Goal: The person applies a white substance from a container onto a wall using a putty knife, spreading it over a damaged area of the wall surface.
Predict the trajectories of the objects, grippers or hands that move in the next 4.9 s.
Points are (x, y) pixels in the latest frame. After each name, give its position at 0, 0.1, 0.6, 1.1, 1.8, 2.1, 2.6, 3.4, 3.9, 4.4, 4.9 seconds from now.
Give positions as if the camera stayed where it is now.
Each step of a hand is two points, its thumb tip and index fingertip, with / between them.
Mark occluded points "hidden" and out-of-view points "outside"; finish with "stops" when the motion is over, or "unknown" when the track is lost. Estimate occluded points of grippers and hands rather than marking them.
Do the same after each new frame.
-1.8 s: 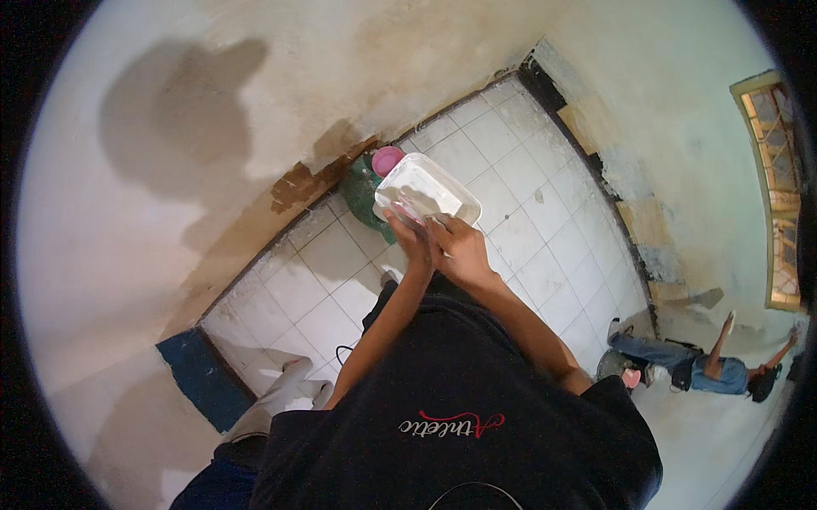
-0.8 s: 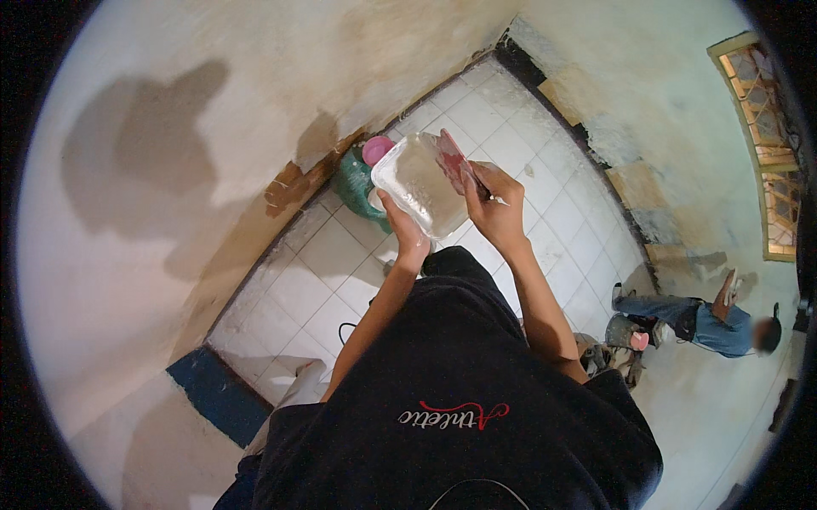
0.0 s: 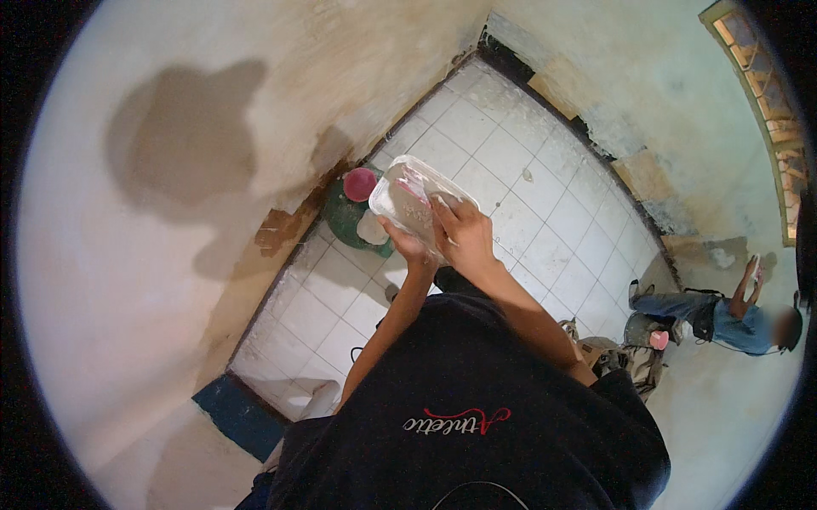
white plastic container: (419, 201) (430, 192) (473, 150) (497, 134) (487, 96) (481, 76) (467, 65) (472, 38) (481, 32) stops
red putty knife: (416, 196) (427, 181) (473, 151) (513, 128) (497, 69) (488, 62) (471, 47) (481, 18) (492, 9) stops
left hand: (378, 219)/(398, 192) (388, 209)/(407, 182) (430, 161)/(449, 143) (457, 127)/(477, 120) (451, 88)/(473, 85) (445, 68)/(469, 66) (431, 61)/(455, 56) (441, 34)/(458, 35) (453, 28)/(465, 27) (457, 28)/(469, 26) (460, 29)/(472, 26)
right hand: (438, 222)/(435, 199) (447, 212)/(443, 188) (495, 173)/(491, 156) (528, 130)/(523, 130) (508, 72)/(504, 71) (499, 62)/(497, 67) (481, 48)/(478, 49) (491, 19)/(495, 23) (501, 12)/(505, 15) stops

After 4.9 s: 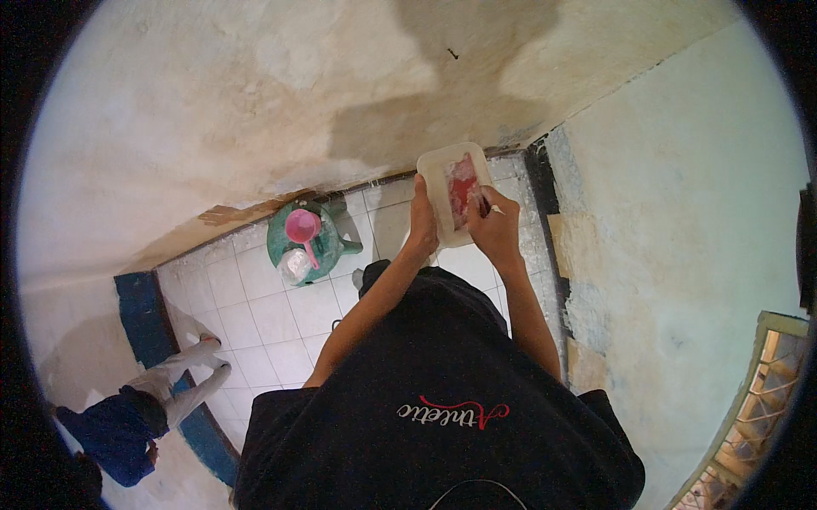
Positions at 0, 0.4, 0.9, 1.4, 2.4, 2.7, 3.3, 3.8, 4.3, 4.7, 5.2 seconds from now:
white plastic container: (454, 193) (445, 195) (443, 196) (435, 194) (427, 195) (425, 196) (419, 194) (422, 189) (418, 187) (414, 190) (410, 198)
red putty knife: (462, 189) (453, 189) (453, 193) (463, 180) (421, 197) (409, 194) (446, 177) (416, 173) (415, 169) (404, 188) (408, 188)
left hand: (415, 176)/(447, 172) (405, 179)/(438, 175) (403, 184)/(435, 180) (394, 182)/(426, 177) (384, 184)/(416, 179) (380, 186)/(413, 179) (377, 184)/(408, 176) (378, 185)/(405, 171) (375, 185)/(397, 170) (370, 191)/(393, 173) (364, 200)/(385, 180)
right hand: (476, 196)/(478, 203) (463, 199)/(465, 203) (463, 202)/(464, 204) (469, 194)/(466, 187) (430, 206)/(430, 210) (420, 203)/(422, 206) (449, 192)/(449, 193) (424, 206)/(423, 183) (423, 205)/(418, 181) (416, 219)/(414, 192) (420, 227)/(418, 203)

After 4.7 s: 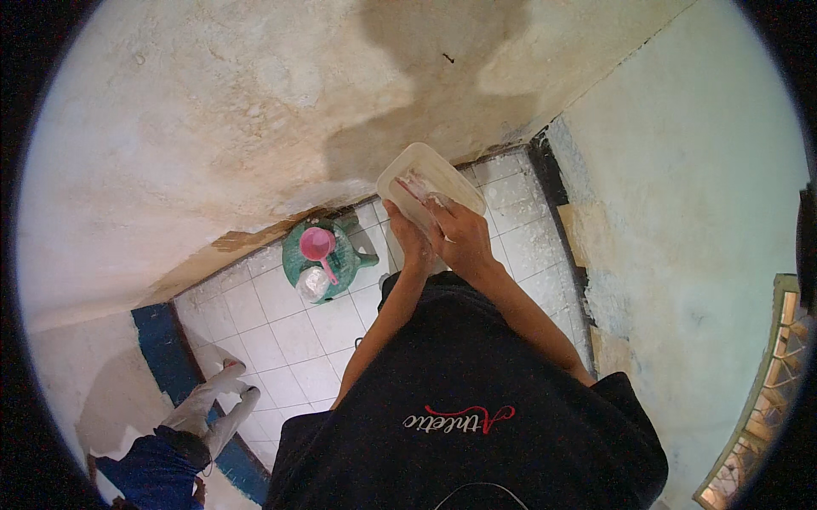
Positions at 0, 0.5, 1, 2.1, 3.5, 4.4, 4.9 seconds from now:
red putty knife: (420, 193) (424, 192) (423, 190) (440, 187) (414, 207) (412, 202) (418, 209)
left hand: (386, 200)/(405, 181) (381, 209)/(398, 188) (381, 212)/(400, 191) (371, 207)/(388, 186) (377, 208)/(400, 191) (375, 214)/(394, 193) (374, 207)/(400, 186)
right hand: (435, 222)/(430, 196) (440, 229)/(436, 206) (441, 225)/(439, 202) (455, 211)/(452, 198) (437, 234)/(431, 215) (435, 234)/(433, 207) (443, 237)/(436, 211)

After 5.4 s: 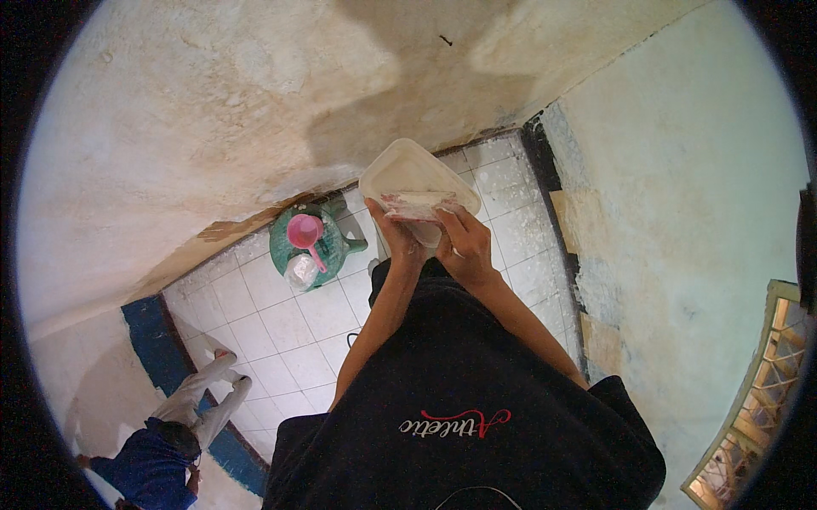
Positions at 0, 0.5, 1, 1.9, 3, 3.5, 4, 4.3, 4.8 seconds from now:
red putty knife: (416, 207) (416, 220) (430, 179) (431, 187) (422, 191) (431, 190) (429, 196) (429, 195) (429, 202)
left hand: (365, 200)/(392, 177) (365, 206)/(393, 181) (367, 204)/(390, 179) (382, 189)/(413, 172) (378, 191)/(409, 173) (378, 188)/(411, 176) (381, 190)/(414, 177) stops
right hand: (444, 235)/(439, 210) (448, 235)/(440, 220) (451, 201)/(447, 193) (449, 196)/(450, 195) (439, 199)/(439, 200) (443, 201)/(441, 199) (439, 206)/(443, 211) (443, 206)/(443, 207) (446, 209)/(447, 213)

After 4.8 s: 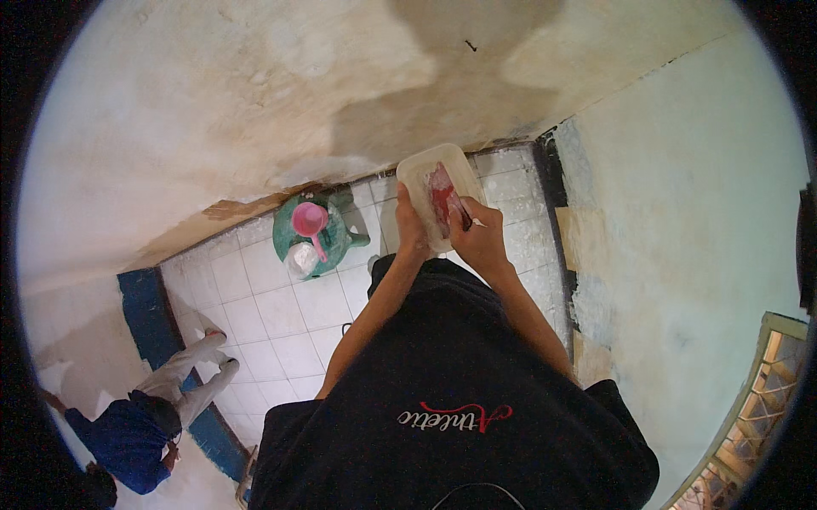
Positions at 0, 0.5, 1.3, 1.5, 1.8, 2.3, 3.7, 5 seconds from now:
white plastic container: (440, 196) (446, 201) (452, 199) (451, 200) (448, 198) (449, 199) (446, 204) (428, 246)
red putty knife: (443, 196) (452, 201) (453, 198) (459, 193) (453, 197) (474, 196) (476, 200) (444, 249)
left hand: (396, 186)/(429, 176) (404, 189)/(435, 180) (407, 189)/(438, 179) (408, 188)/(439, 178) (406, 188)/(439, 180) (407, 188)/(442, 178) (404, 192)/(435, 181) (391, 234)/(423, 224)
right hand: (458, 205)/(459, 210) (465, 213)/(467, 213) (468, 210)/(471, 214) (469, 210)/(471, 212) (470, 210)/(473, 211) (493, 208)/(492, 204) (493, 205)/(492, 195) (455, 265)/(461, 252)

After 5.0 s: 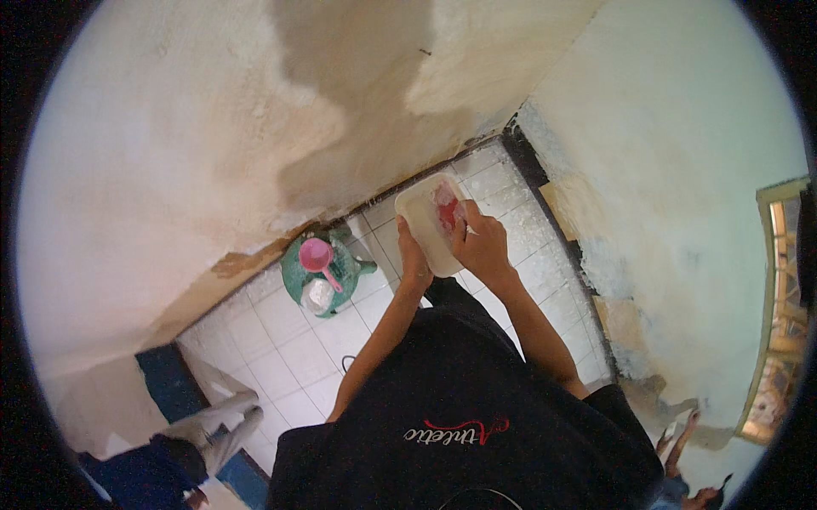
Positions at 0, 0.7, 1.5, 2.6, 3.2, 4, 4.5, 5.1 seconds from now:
white plastic container: (433, 223) (411, 252) (419, 257) (468, 230) (474, 191) (479, 219) (500, 226) (488, 201)
red putty knife: (448, 210) (427, 245) (430, 254) (475, 228) (483, 185) (488, 209) (514, 217) (495, 180)
left hand: (398, 218)/(424, 207) (375, 251)/(400, 235) (383, 253)/(410, 238) (432, 214)/(460, 212) (441, 184)/(467, 178) (449, 220)/(466, 207) (474, 232)/(483, 216) (471, 205)/(472, 200)
right hand: (461, 221)/(463, 209) (442, 255)/(443, 248) (446, 261)/(449, 252) (486, 220)/(493, 218) (487, 178)/(492, 173) (494, 209)/(494, 200) (519, 216)/(513, 203) (500, 180)/(500, 176)

